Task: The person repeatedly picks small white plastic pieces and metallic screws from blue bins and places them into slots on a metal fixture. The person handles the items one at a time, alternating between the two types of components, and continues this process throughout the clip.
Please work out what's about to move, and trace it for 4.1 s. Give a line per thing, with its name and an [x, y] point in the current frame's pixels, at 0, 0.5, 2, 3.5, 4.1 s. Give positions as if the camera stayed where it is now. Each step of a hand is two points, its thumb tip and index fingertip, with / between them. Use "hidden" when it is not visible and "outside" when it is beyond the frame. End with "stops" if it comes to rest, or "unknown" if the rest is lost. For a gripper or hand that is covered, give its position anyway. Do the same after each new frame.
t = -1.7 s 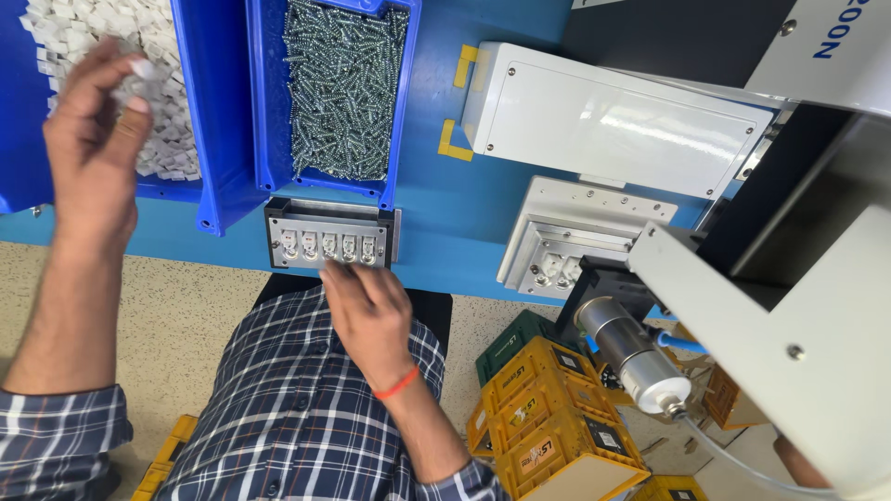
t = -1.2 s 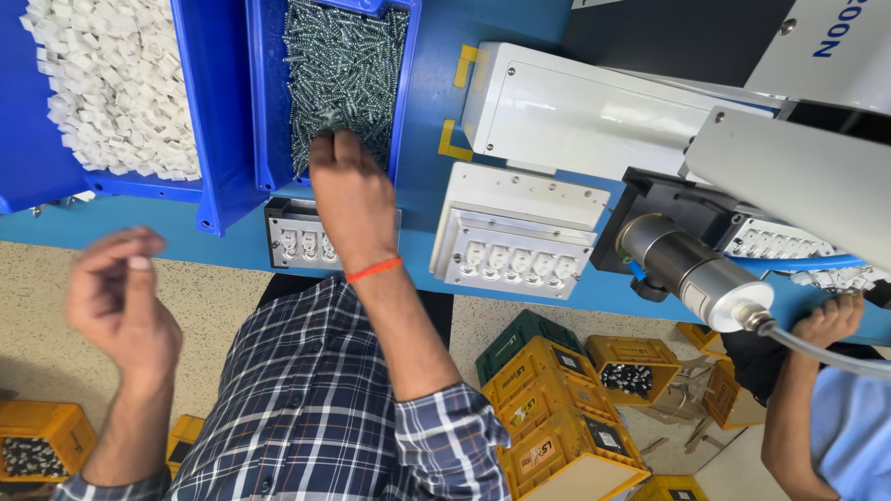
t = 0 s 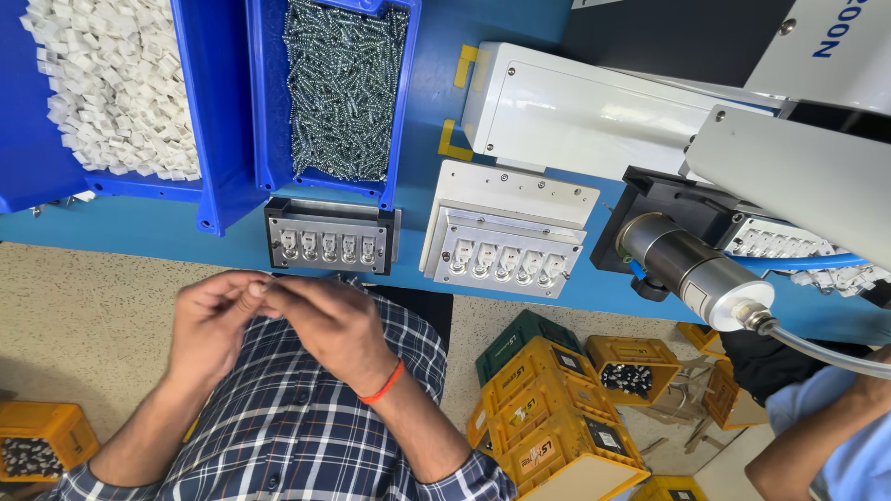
left hand: [259, 289]/[269, 279] [231, 313]/[244, 337] [211, 257]/[217, 252] [82, 107]/[120, 118] [200, 279]/[231, 277]
right hand: [272, 310]/[266, 293] [256, 340]/[255, 330] [294, 263]/[292, 254] [289, 311]/[307, 290] [229, 314]/[232, 313]

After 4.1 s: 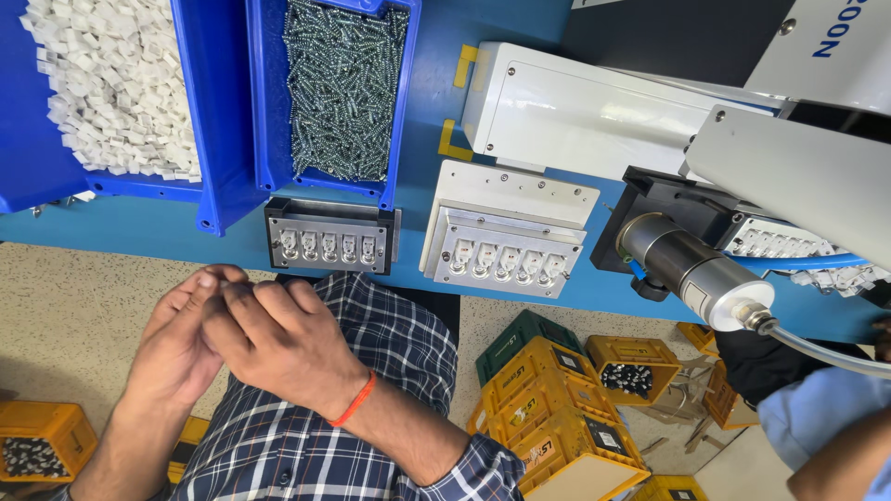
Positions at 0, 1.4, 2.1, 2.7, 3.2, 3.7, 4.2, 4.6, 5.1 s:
handful of white plastic pieces: hidden [257, 286] [259, 286] [282, 290] [293, 285] [262, 288] [270, 287] [264, 281] [273, 284]
left hand: [200, 278]/[231, 277] [253, 278]/[273, 269] [256, 279]/[278, 270] [283, 289]/[303, 275] [299, 291]/[321, 274] [262, 277]/[290, 269] [263, 281]/[281, 275] [258, 280]/[277, 271] [262, 272]/[283, 276]
right hand: [229, 313]/[232, 312] [368, 252]/[368, 243] [410, 259]/[401, 222] [367, 298]/[371, 285] [320, 302]/[321, 290] [351, 264]/[350, 249] [348, 259]/[349, 247] [347, 249]/[348, 242] [308, 274]/[311, 254]

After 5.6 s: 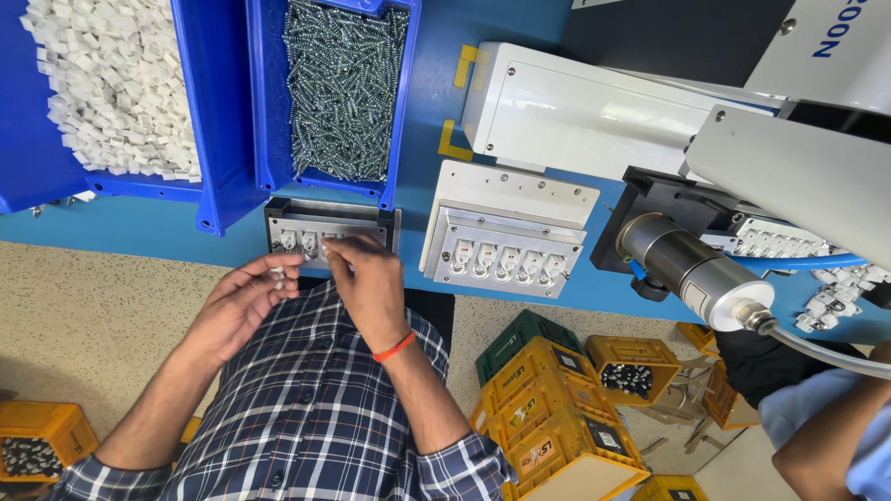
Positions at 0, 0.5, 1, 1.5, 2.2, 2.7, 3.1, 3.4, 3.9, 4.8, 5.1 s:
handful of white plastic pieces: [277, 277] [265, 276] [264, 280] [248, 274] [248, 275] [195, 252] hidden hidden hidden hidden hidden
white plastic switch assembly: [290, 241] [290, 241] [290, 241] [290, 241] [290, 241] hidden hidden hidden [259, 245] [232, 264] [148, 272]
left hand: [274, 276]/[297, 262] [262, 276]/[279, 268] [274, 280]/[288, 264] [248, 274]/[267, 260] [236, 268]/[257, 265] [188, 241]/[206, 234] [80, 207]/[69, 188] [200, 251]/[201, 243] [268, 259]/[259, 236] [208, 266]/[236, 254] [165, 244]/[203, 232]
right hand: [327, 252]/[322, 240] [329, 243]/[326, 241] [287, 283]/[283, 272] [309, 247]/[306, 239] [303, 242]/[296, 240] [278, 253]/[275, 242] [288, 246]/[284, 238] [288, 237]/[285, 235] [309, 265]/[313, 244] [332, 279]/[327, 255] [186, 288]/[145, 266]

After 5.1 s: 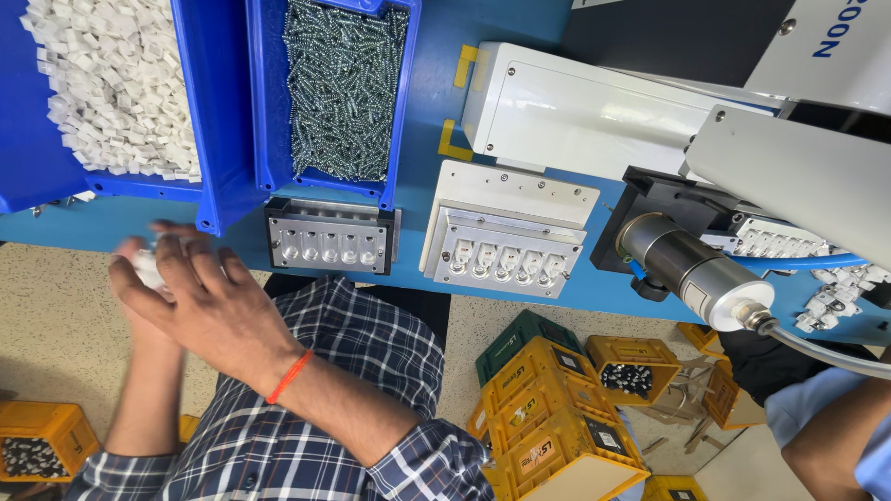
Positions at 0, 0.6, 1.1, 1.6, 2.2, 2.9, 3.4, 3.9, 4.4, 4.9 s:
metal five-slot fixture plate: [327, 246] [323, 274] hidden hidden hidden hidden hidden hidden hidden hidden
metal five-slot fixture plate: [507, 260] [507, 260] [524, 264] [545, 300] [337, 261] [344, 245] stops
metal five-slot fixture plate: hidden hidden hidden hidden [514, 288] [519, 257] stops
left hand: [167, 240]/[205, 229] [70, 255]/[45, 229] [499, 285]/[517, 234] [495, 290]/[524, 260] [326, 288]/[330, 234] [340, 268]/[343, 215] [383, 298]/[374, 267] [380, 138]/[373, 93] [353, 116]/[357, 112] [340, 128]/[348, 108]
right hand: [188, 283]/[147, 261] [335, 272]/[321, 242] [669, 306]/[676, 296] [679, 259]/[685, 241] [509, 313]/[538, 256] [553, 286]/[622, 238] [742, 142]/[758, 129] [667, 253]/[687, 237] [565, 326]/[572, 316] [493, 329]/[495, 320]

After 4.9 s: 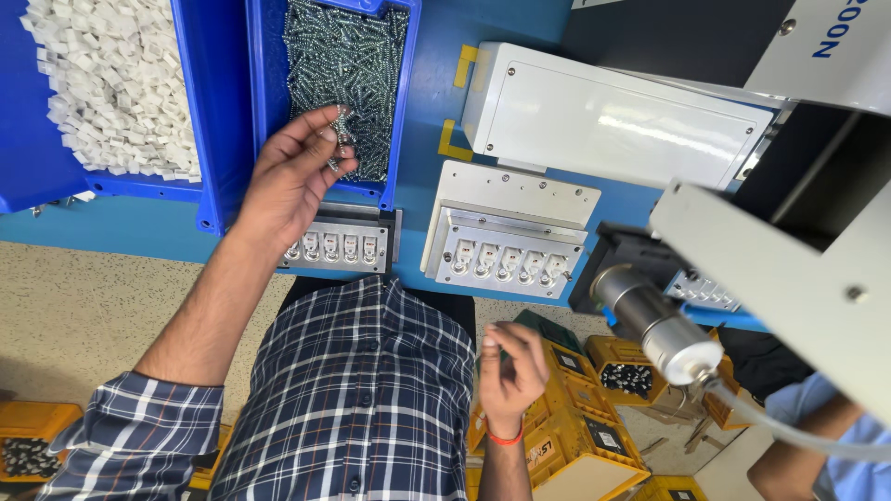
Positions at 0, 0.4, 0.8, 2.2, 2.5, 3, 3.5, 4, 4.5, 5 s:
handful of metal screws: [341, 134] [340, 139] [344, 135] [277, 292] [269, 299] [318, 207] [285, 249] [258, 282] [272, 284] [286, 286]
left hand: [332, 135]/[340, 114] [334, 138]/[342, 126] [352, 141]/[360, 129] [269, 285]/[277, 279] [264, 288]/[272, 289] [303, 179]/[336, 166] [267, 260]/[285, 262] [267, 287]/[281, 278] [307, 296]/[337, 261] [287, 288]/[299, 288]
right hand: [489, 334]/[491, 324] [453, 342]/[452, 335] [448, 346]/[447, 341] [441, 242]/[456, 235] [444, 216]/[447, 214] [408, 302]/[406, 288] [371, 270]/[373, 262] [353, 267]/[353, 258] [349, 267]/[361, 260] [369, 266]/[376, 259]

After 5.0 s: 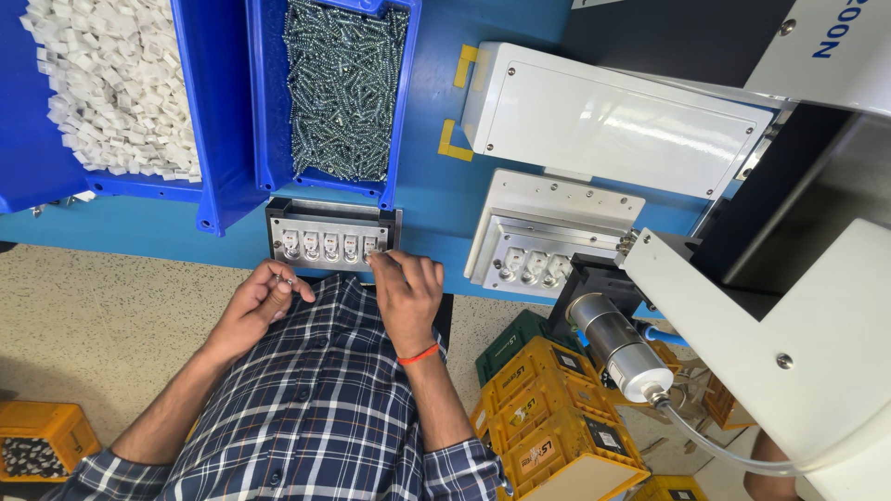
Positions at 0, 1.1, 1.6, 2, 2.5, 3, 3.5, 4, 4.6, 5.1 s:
handful of metal screws: [285, 281] [277, 279] [288, 278] [318, 294] [285, 280] [284, 279] [282, 277] [281, 275] [284, 273] hidden
left hand: [286, 284]/[298, 283] [282, 278]/[294, 282] [289, 278]/[303, 280] [326, 298]/[332, 302] [282, 284]/[305, 274] [306, 301]/[315, 289] [277, 274]/[291, 268] [278, 278]/[292, 275] [283, 278]/[298, 275] [276, 281]/[289, 264]
right hand: [368, 262]/[375, 255] [371, 259]/[371, 261] [375, 253]/[377, 249] [333, 306]/[330, 297] [352, 265]/[350, 254] [316, 301]/[303, 287] [334, 265]/[330, 251] [332, 255]/[329, 246] [331, 258]/[325, 245] [306, 273]/[306, 262]

